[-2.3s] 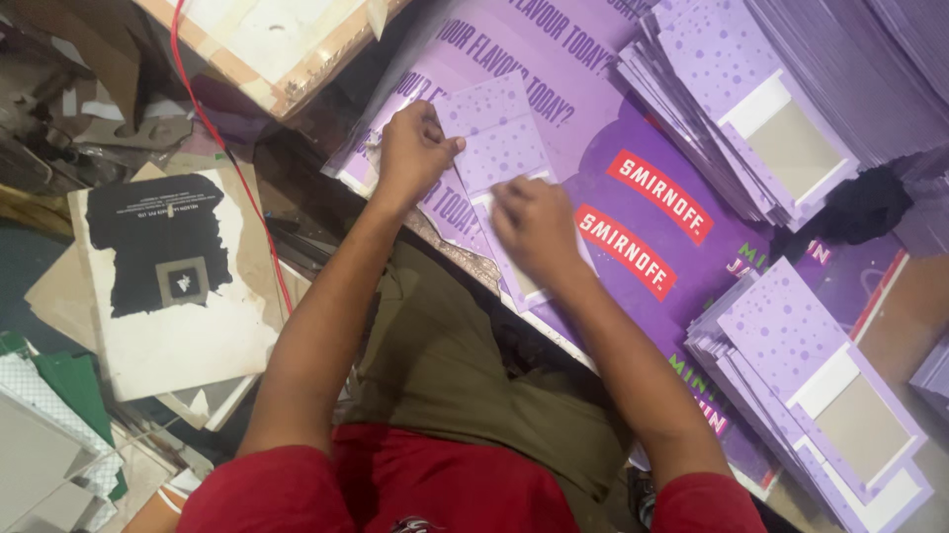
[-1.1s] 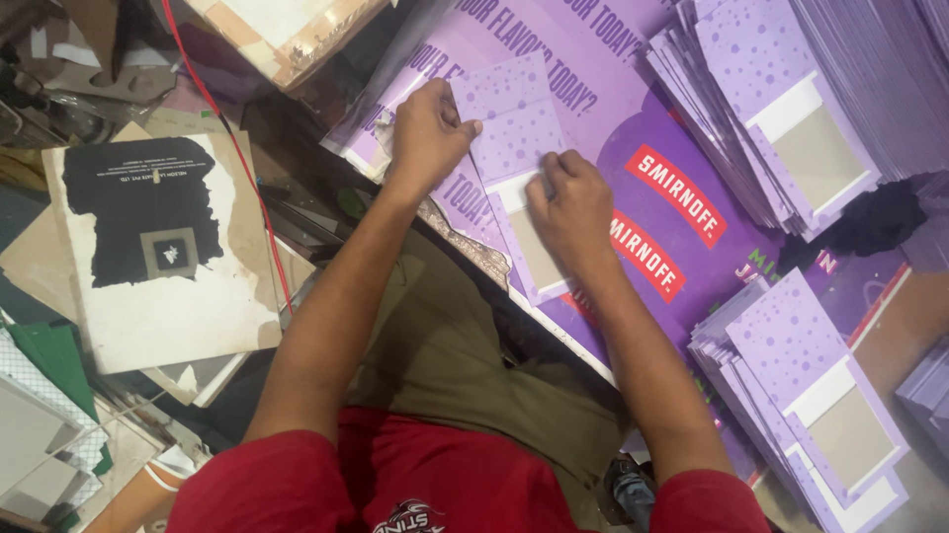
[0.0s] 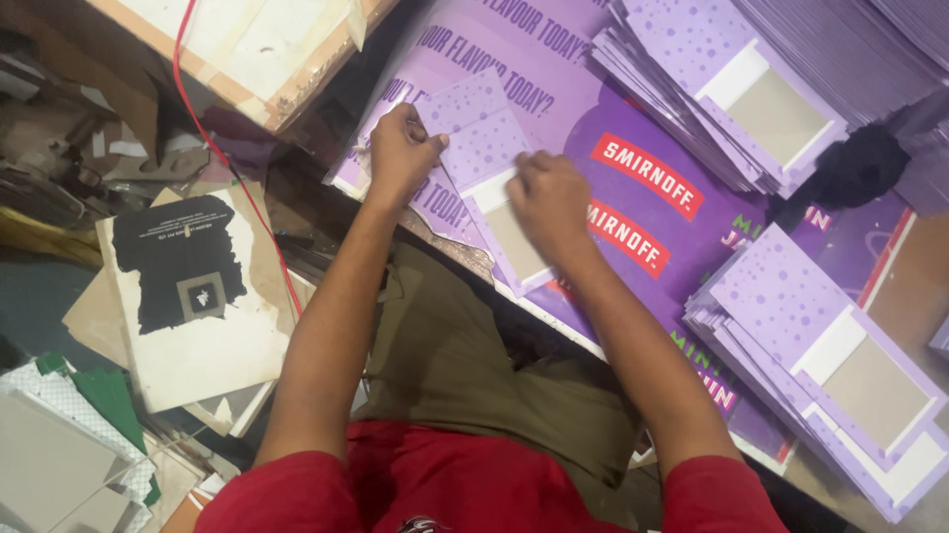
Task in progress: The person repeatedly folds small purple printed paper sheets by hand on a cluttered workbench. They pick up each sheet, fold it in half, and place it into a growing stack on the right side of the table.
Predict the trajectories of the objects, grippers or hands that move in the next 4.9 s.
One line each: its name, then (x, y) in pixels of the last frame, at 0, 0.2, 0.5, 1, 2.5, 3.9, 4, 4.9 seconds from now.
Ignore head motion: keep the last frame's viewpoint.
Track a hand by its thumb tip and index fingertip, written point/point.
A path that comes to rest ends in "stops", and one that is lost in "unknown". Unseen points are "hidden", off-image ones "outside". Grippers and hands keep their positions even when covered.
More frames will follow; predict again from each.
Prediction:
purple dotted paper sheet: (491, 182) (498, 170) (511, 125) (710, 91) stops
purple dotted paper sheet: (827, 343) (827, 343) (827, 343) (827, 343) (500, 184) (490, 194) (483, 191) (484, 130)
left hand: (441, 138)/(426, 130) (442, 141)/(428, 130) (455, 107)/(442, 88) (757, 204)/(725, 166) (444, 117)/(441, 109) (432, 149)/(433, 121) (431, 143)/(417, 120) (427, 108)/(421, 99)
right hand: (514, 178)/(516, 162) (450, 228)/(451, 211) (437, 299)/(417, 281) (441, 295)/(430, 278) (484, 200)/(478, 177) (487, 203)/(493, 190) (484, 201)/(491, 186) (446, 243)/(458, 247)

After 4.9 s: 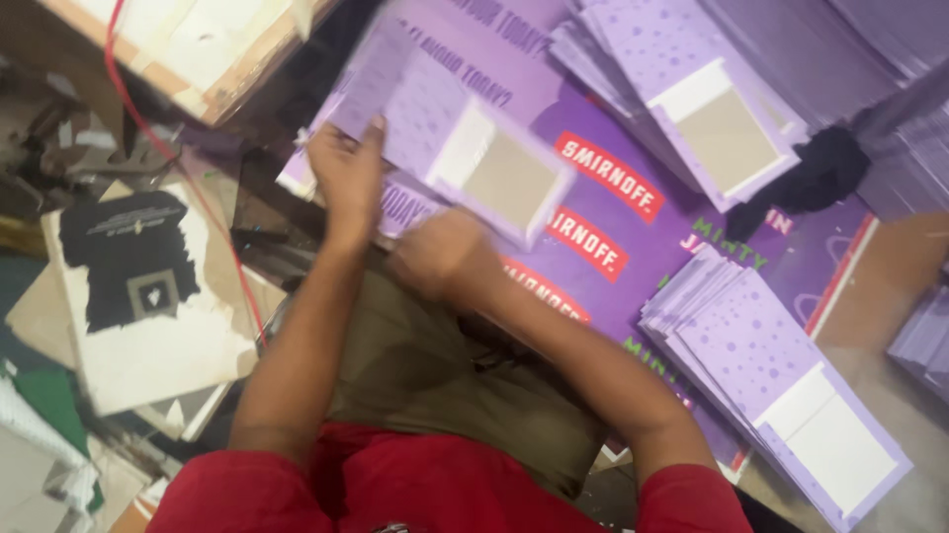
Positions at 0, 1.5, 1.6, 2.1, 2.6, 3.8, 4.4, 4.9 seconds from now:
purple dotted paper sheet: (449, 136) (673, 78) stops
purple dotted paper sheet: (793, 392) (790, 351) (817, 357) (485, 198) (463, 243) (480, 260) (486, 257) (473, 134)
left hand: (382, 120)/(376, 111) (679, 301)/(687, 285) (694, 295)/(702, 288) (402, 140)/(402, 118) (426, 195)/(432, 174) (432, 199)/(423, 175) (431, 216)/(441, 202) (368, 65)/(357, 47)
right hand: (407, 260)/(419, 263) (390, 323)/(391, 308) (392, 321)/(395, 306) (395, 341)/(400, 328) (429, 248)/(421, 226) (433, 247)/(428, 207) (438, 249)/(435, 227) (376, 333)/(363, 316)

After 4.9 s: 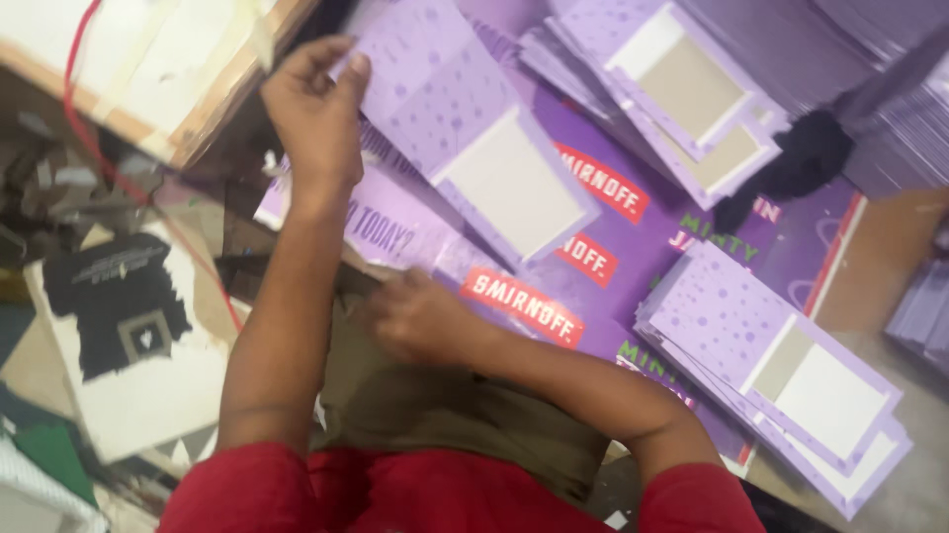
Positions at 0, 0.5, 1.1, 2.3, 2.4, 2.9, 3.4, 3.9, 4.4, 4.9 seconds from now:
purple dotted paper sheet: (472, 133) (661, 79) (671, 84) (671, 84) (671, 84) (671, 84) (671, 84) (671, 84) hidden hidden
purple dotted paper sheet: (778, 355) (778, 355) (750, 346) (416, 198) (421, 201) (445, 209) (460, 219) (537, 81) (662, 63) (662, 63)
purple dotted paper sheet: hidden hidden hidden (782, 390) (782, 390) (782, 390) (782, 390) (782, 390) (782, 390) (734, 332)
left hand: (364, 70)/(352, 52) (628, 8)/outside (665, 299)/(677, 269) (344, 138)/(325, 121) (350, 149)/(344, 136) (376, 159)/(372, 139) (388, 153)/(386, 142) (440, 27)/(418, 16) (720, 232)/(694, 179) (667, 283)/(674, 264)
right hand: (386, 336)/(373, 320) (375, 342)/(351, 321) (375, 336)/(363, 320) (428, 237)/(412, 223) (426, 237)/(411, 217) (429, 234)/(411, 204) (433, 236)/(419, 208) (392, 328)/(384, 318) (386, 316)/(373, 297) (397, 321)/(388, 313)

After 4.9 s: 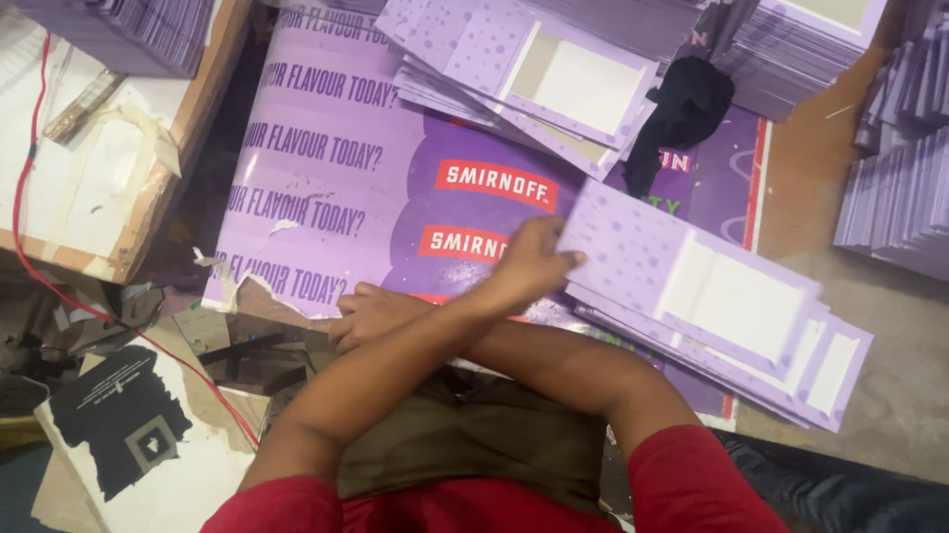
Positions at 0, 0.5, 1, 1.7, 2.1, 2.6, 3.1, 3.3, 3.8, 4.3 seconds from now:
purple dotted paper sheet: (682, 278) (406, 205) (363, 252) (364, 234) (369, 226) (416, 231) (426, 224) (428, 226) (429, 232) (420, 239)
left hand: (587, 252)/(592, 232) (301, 212)/(300, 190) (282, 239)/(282, 210) (287, 213)/(266, 204) (291, 213)/(267, 201) (336, 251)/(311, 238) (347, 230)/(326, 211) (344, 228)/(322, 206) (346, 230)/(327, 209) (332, 235)/(318, 225)
right hand: (360, 361)/(351, 356) (340, 349)/(327, 339) (351, 301)/(336, 266) (338, 294)/(328, 254) (375, 223)/(371, 199) (355, 273)/(346, 253) (357, 231)/(355, 213) (359, 238)/(353, 225) (369, 222)/(367, 207) (380, 209)/(379, 192)

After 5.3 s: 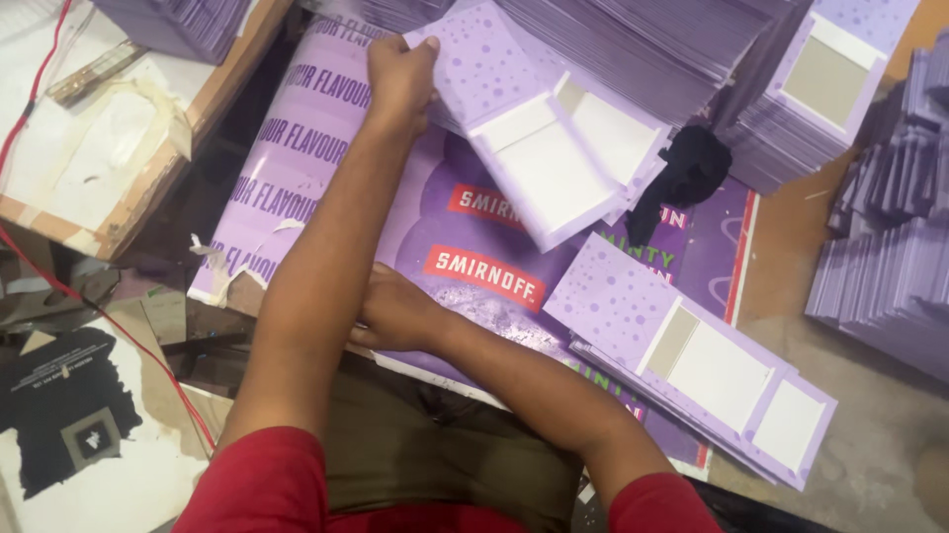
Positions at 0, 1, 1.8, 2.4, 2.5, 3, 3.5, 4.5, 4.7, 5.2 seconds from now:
purple dotted paper sheet: (516, 121) (573, 70) stops
purple dotted paper sheet: (663, 332) (651, 291) (369, 221) (414, 192) (404, 201) (407, 203) (400, 203) (394, 204) (393, 205) (404, 210)
left hand: (437, 36)/(441, 42) (544, 266)/(542, 229) (325, 189)/(298, 157) (355, 180)/(322, 150) (369, 156)/(323, 123) (380, 168)/(355, 139) (380, 164)/(351, 135) (375, 167)/(349, 138) stops
right hand: (343, 331)/(319, 307) (351, 327)/(339, 305) (366, 272)/(358, 242) (395, 228)/(396, 196) (389, 245)/(387, 210) (390, 229)/(393, 213) (383, 223)/(389, 212) (365, 235)/(369, 231) (370, 224)/(375, 217) (432, 181)/(439, 179)

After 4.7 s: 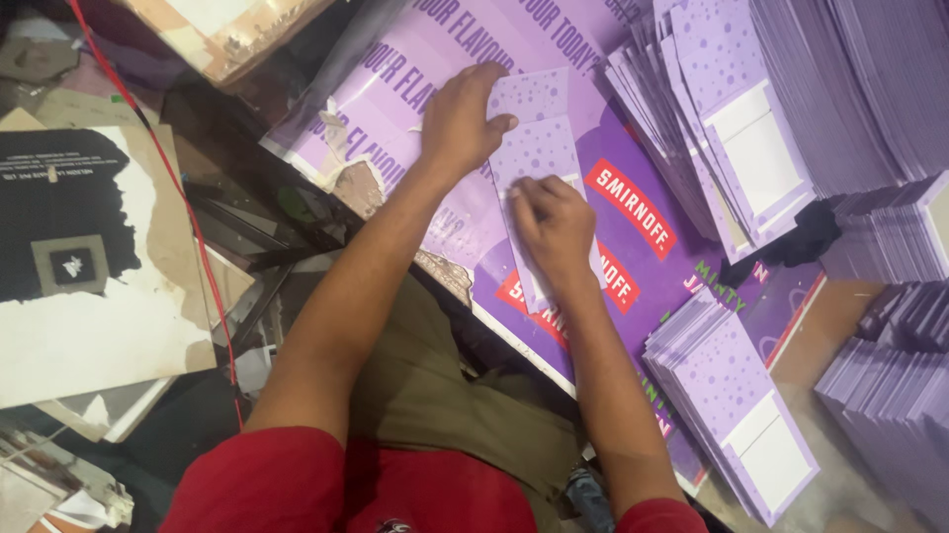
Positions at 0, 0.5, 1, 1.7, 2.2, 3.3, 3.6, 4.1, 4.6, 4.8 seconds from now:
purple dotted paper sheet: (543, 184) (540, 189) (551, 189) (573, 175) (564, 187) (569, 203) (562, 196) (567, 193) stops
left hand: (512, 120)/(502, 75) (513, 120)/(505, 75) (530, 136)/(531, 90) (538, 159)/(544, 119) (538, 139)/(534, 112) (520, 124)/(510, 110) stops
right hand: (507, 192)/(510, 184) (580, 171)/(581, 169) (510, 194)/(513, 186) (558, 191)/(560, 176) (568, 196)/(572, 179) (559, 153)/(559, 129) (558, 145)/(560, 133) (511, 182)/(505, 157) (554, 129)/(555, 117) (536, 150)/(540, 133)

